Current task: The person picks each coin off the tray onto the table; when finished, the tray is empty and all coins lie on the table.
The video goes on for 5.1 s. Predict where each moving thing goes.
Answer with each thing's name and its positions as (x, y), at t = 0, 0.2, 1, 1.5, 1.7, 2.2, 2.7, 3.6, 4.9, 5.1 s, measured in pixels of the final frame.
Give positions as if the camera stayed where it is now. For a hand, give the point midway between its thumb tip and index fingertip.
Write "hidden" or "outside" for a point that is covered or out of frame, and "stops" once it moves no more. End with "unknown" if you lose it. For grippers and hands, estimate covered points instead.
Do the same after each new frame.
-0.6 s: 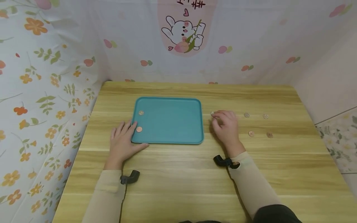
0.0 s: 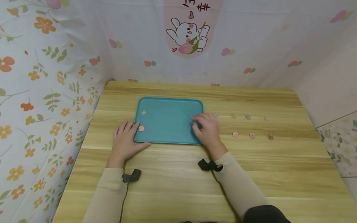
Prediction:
right hand: (195, 121) (187, 122) (163, 127) (151, 127) (147, 128) (143, 130) (141, 129) (142, 130) (142, 130) (146, 128)

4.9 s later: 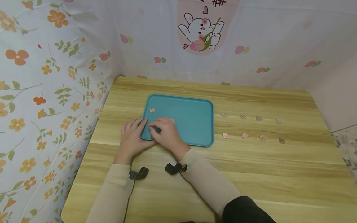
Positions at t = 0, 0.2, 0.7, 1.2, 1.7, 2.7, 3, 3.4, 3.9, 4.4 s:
copper coin: (150, 126) (153, 125) (169, 122) (188, 119) (197, 119) (228, 120) (232, 121) (242, 122) (259, 125) (272, 129)
right hand: (150, 128) (154, 126) (170, 123) (188, 119) (198, 120) (229, 120) (234, 122) (244, 122) (262, 126) (275, 129)

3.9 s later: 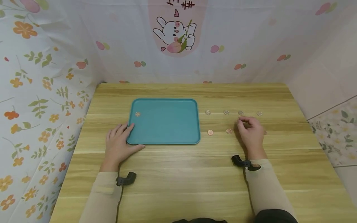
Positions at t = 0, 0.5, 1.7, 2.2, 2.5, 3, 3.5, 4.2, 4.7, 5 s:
copper coin: (239, 120) (251, 122) (280, 130) stops
right hand: (242, 120) (255, 122) (285, 128) (287, 128) (285, 129) (286, 129) (288, 128) (273, 125) (222, 131) (198, 132)

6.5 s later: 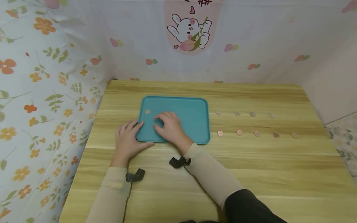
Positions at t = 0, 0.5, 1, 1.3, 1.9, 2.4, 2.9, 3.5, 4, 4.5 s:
silver coin: (147, 111) (147, 111) (147, 112) (152, 119) (152, 122) (155, 122) (152, 124) (158, 121) (173, 120) (193, 119)
right hand: (156, 121) (147, 122) (145, 125) (153, 120) (153, 120) (155, 122) (153, 123) (157, 122) (173, 119) (193, 119)

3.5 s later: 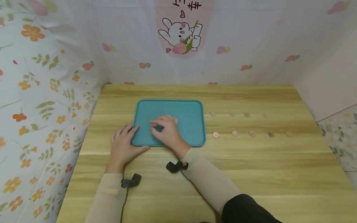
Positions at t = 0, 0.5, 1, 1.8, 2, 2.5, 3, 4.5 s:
silver coin: (153, 125) (168, 122) (188, 121) (218, 118) (227, 116) (259, 117) (283, 118) hidden
right hand: (152, 125) (168, 122) (188, 121) (218, 118) (228, 116) (260, 116) (286, 117) (284, 114)

